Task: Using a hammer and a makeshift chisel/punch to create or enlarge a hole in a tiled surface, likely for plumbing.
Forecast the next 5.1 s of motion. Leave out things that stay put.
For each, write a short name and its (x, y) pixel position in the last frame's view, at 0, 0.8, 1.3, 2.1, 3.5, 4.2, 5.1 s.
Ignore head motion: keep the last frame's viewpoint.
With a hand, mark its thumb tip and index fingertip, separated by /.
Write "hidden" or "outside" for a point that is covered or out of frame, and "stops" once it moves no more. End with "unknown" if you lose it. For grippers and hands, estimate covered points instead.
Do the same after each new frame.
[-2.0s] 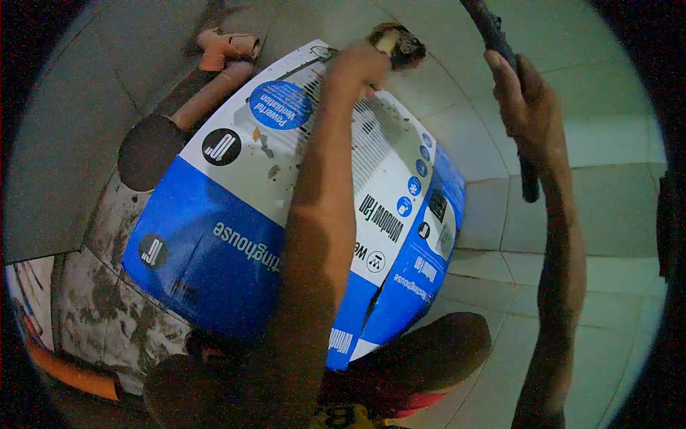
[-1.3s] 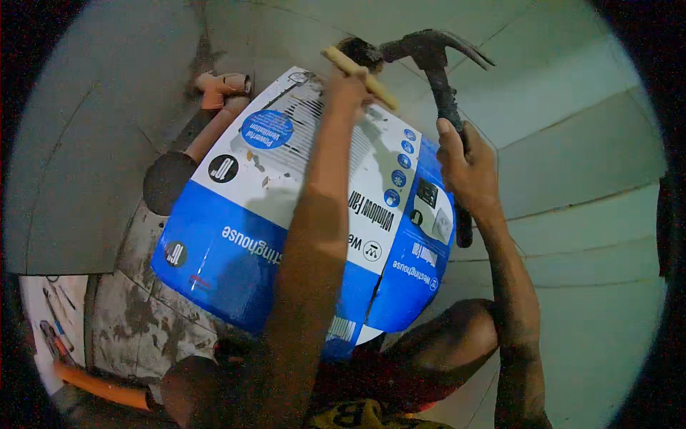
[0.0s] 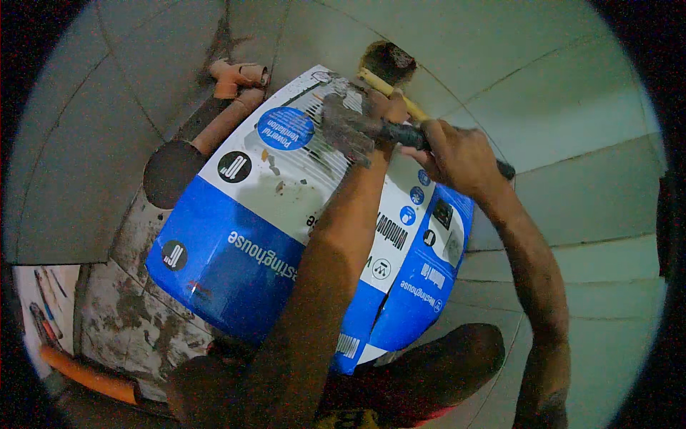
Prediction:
black-handled claw hammer: (399, 134) (408, 92) (384, 107) (395, 120) (407, 94) (412, 125) (433, 150)
punch with yellow stick handle: (393, 94) (393, 102) (385, 86) (383, 87) (389, 93) (383, 83) (371, 84)
left hand: (404, 92)/(401, 88) (406, 94)/(402, 87) (402, 93)/(392, 89) (398, 88)/(391, 88) (383, 87)/(390, 86) (396, 94)/(385, 92) (394, 91)/(382, 89)
right hand: (413, 156)/(434, 137) (409, 111)/(429, 93) (402, 110)/(423, 93) (407, 140)/(426, 117) (408, 114)/(425, 92) (416, 148)/(443, 138) (432, 173)/(457, 167)

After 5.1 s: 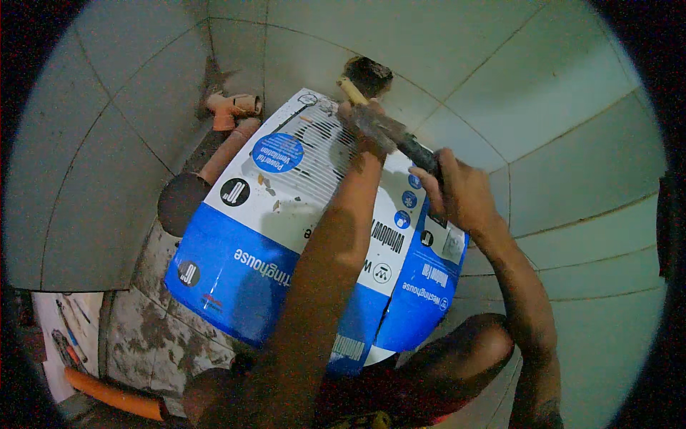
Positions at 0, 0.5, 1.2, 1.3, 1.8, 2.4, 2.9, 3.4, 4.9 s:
black-handled claw hammer: (416, 152) (369, 120) (385, 108) (381, 108) (389, 106) (389, 106) (411, 213) (428, 217) (384, 240)
punch with yellow stick handle: (357, 98) (362, 103) (355, 96) (358, 95) (353, 94) (361, 90) (371, 103) (318, 80) (77, 323)
left hand: (380, 100)/(369, 100) (388, 108)/(388, 106) (363, 110)/(374, 104) (362, 110)/(371, 105) (365, 108)/(373, 102) (372, 104)/(373, 101) (363, 76)/(364, 91) (349, 68)/(337, 73) (82, 353)/(79, 355)
right hand: (417, 175)/(442, 165) (379, 137)/(395, 114) (384, 129)/(400, 109) (386, 131)/(401, 108) (386, 123)/(400, 102) (385, 124)/(408, 111) (410, 241)/(432, 212) (430, 233)/(447, 221) (454, 248)/(447, 239)

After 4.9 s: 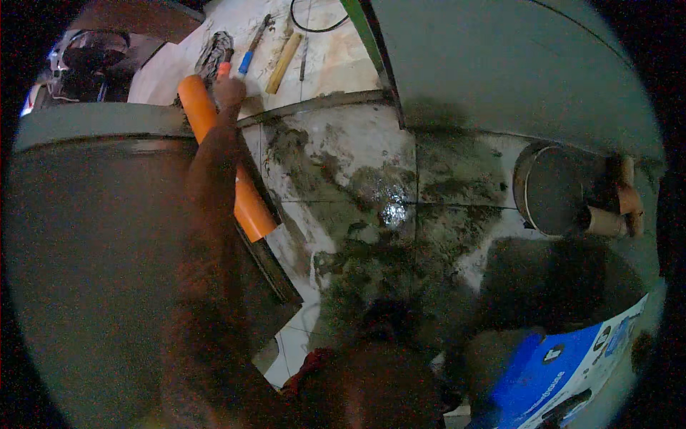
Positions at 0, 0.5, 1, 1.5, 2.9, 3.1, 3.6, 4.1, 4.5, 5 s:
orange-handled chisel: (224, 70) (224, 72) (220, 84) (321, 208) hidden hidden hidden hidden hidden hidden
left hand: (245, 77)/(237, 74) (235, 83)/(228, 87) (227, 86)/(225, 92) (228, 184)/(235, 174) unknown
right hand: outside/(545, 428) outside (554, 427)/(565, 423) (533, 409)/(574, 382) unknown

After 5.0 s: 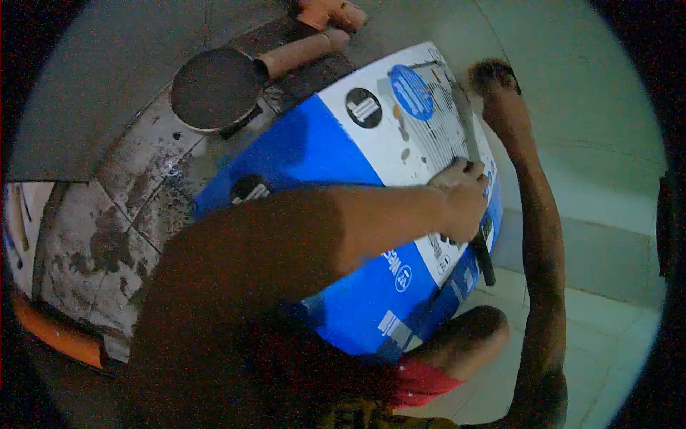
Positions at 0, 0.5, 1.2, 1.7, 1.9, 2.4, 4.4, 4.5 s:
orange-handled chisel: (494, 83) (508, 92) (492, 79) (522, 99) (506, 96) (511, 88) (511, 91) (515, 93)
left hand: (469, 229)/(470, 206) (469, 227)/(472, 203) (470, 229)/(473, 206) (468, 233)/(472, 207) (469, 233)/(471, 208) (467, 232)/(470, 207) (459, 238)/(465, 214) (458, 238)/(465, 214)
right hand: (499, 91)/(498, 84) (495, 98)/(495, 89) (487, 98)/(485, 83) (541, 116)/(534, 102) (515, 95)/(511, 87) (517, 86)/(515, 81) (510, 104)/(509, 95) (514, 105)/(514, 97)

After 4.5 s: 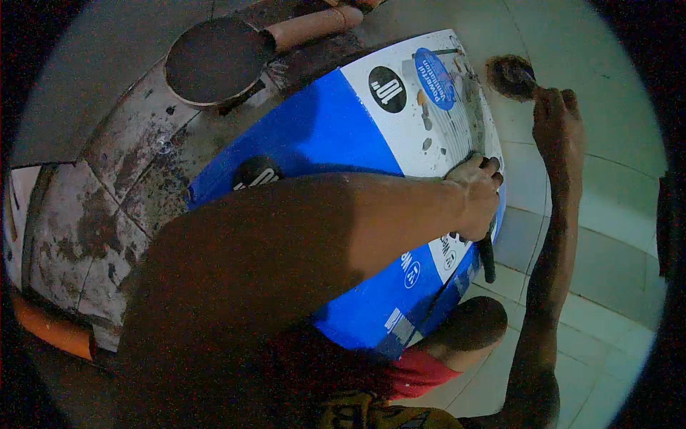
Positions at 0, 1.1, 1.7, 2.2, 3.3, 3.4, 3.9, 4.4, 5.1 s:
orange-handled chisel: (537, 89) (519, 80) (519, 81) (504, 100) (504, 96) (506, 91) (505, 95) (517, 88) (525, 98)
left hand: (476, 223)/(481, 199) (478, 221)/(479, 198) (481, 224)/(479, 203) (475, 219)/(474, 194) (459, 216)/(455, 188) (460, 217)/(457, 190) (467, 219)/(456, 191) (472, 214)/(469, 190) (481, 218)/(483, 189)
right hand: (535, 100)/(536, 92) (525, 94)/(521, 86) (511, 87)/(514, 80) (492, 106)/(504, 100) (508, 90)/(508, 98) (503, 89)/(506, 97) (508, 88)/(506, 93) (517, 75)/(512, 86) (524, 91)/(531, 99)

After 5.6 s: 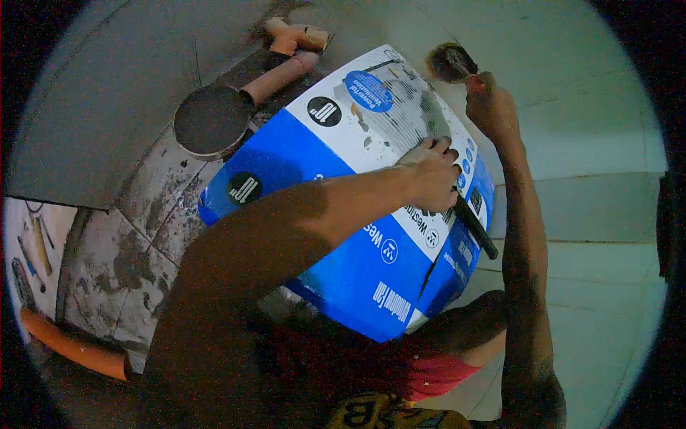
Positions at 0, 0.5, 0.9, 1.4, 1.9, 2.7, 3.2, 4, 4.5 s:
orange-handled chisel: (473, 83) (462, 82) (459, 75) (467, 72) (455, 61) (460, 79) (449, 72) (445, 83) (440, 58)
left hand: (456, 195)/(451, 169) (454, 197)/(451, 172) (453, 197)/(452, 174) (455, 199)/(456, 176) (457, 196)/(458, 171) (464, 198)/(460, 177) (455, 214)/(452, 185) (448, 92)/(445, 65) (457, 59)/(444, 54)
right hand: (464, 86)/(470, 81) (465, 87)/(468, 81) (457, 81)/(458, 75) (454, 77)/(453, 70) (446, 71)/(445, 61) (448, 83)/(457, 73) (434, 89)/(444, 76) (474, 90)/(467, 88) (441, 226)/(451, 213)

